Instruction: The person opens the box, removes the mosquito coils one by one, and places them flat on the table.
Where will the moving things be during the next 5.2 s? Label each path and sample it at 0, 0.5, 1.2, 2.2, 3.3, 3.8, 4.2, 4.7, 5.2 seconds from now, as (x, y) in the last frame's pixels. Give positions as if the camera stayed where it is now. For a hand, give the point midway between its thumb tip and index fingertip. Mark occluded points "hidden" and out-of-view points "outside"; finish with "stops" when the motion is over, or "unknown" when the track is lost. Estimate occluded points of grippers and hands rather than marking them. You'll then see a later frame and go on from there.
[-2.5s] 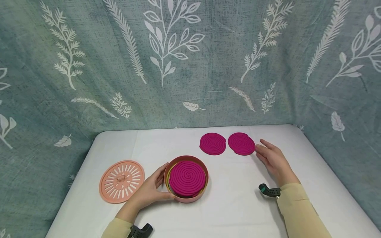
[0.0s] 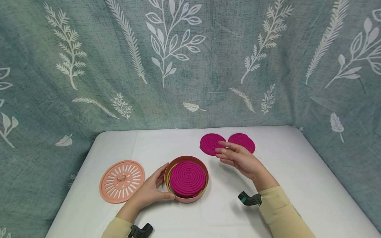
right hand: (224, 145) (213, 148) (201, 151) (194, 153) stops

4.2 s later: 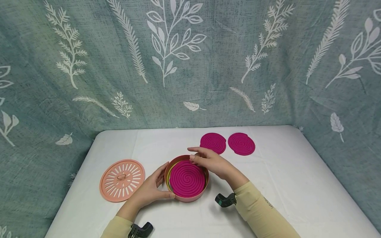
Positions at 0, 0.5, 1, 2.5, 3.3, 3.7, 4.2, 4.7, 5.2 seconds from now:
magenta spiral mosquito coil: (188, 179) (187, 179) (187, 179) (187, 179) (188, 178) (188, 178) (189, 176) (192, 164) (201, 155)
right hand: (193, 152) (194, 151) (194, 152) (195, 163) (196, 165) (197, 165) (199, 163) (205, 153) (214, 146)

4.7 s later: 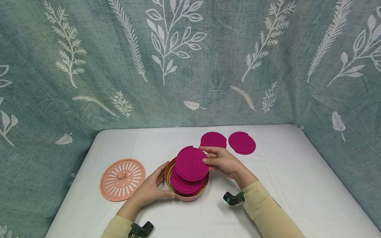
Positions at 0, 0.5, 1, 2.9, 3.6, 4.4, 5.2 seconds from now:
magenta spiral mosquito coil: (192, 163) (201, 154) (212, 148) (263, 138) (269, 140) (269, 143) (269, 144)
right hand: (205, 153) (215, 145) (227, 142) (276, 137) (282, 139) (282, 141) (291, 142)

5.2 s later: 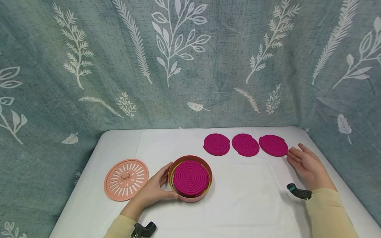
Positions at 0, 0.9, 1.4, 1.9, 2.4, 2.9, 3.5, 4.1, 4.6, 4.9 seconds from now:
right hand: (296, 144) (277, 138) (251, 140) (231, 145) (214, 149) (206, 156) (200, 161) stops

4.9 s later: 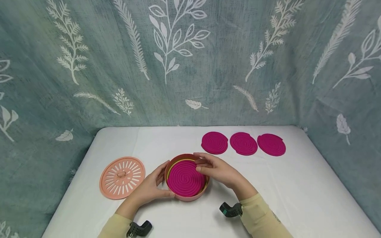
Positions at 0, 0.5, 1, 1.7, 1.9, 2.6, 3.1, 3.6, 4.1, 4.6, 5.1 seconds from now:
magenta spiral mosquito coil: (186, 178) (186, 178) (185, 178) (184, 178) (184, 178) (185, 178) (188, 173) (192, 170) (204, 162) (213, 159) (226, 154)
right hand: (199, 160) (198, 159) (199, 156) (198, 161) (197, 164) (197, 164) (200, 161) (205, 158) (217, 152) (227, 149) (240, 147)

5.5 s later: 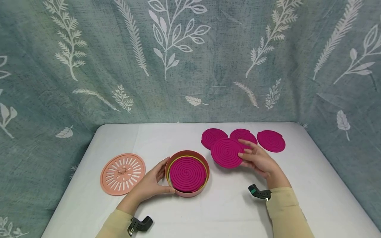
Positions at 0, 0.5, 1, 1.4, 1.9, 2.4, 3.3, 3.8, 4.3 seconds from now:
magenta spiral mosquito coil: (227, 153) (224, 159) (223, 164) stops
right hand: (241, 146) (236, 151) (234, 155) (236, 156) (235, 156) (236, 156) (237, 156) (238, 151) (230, 150)

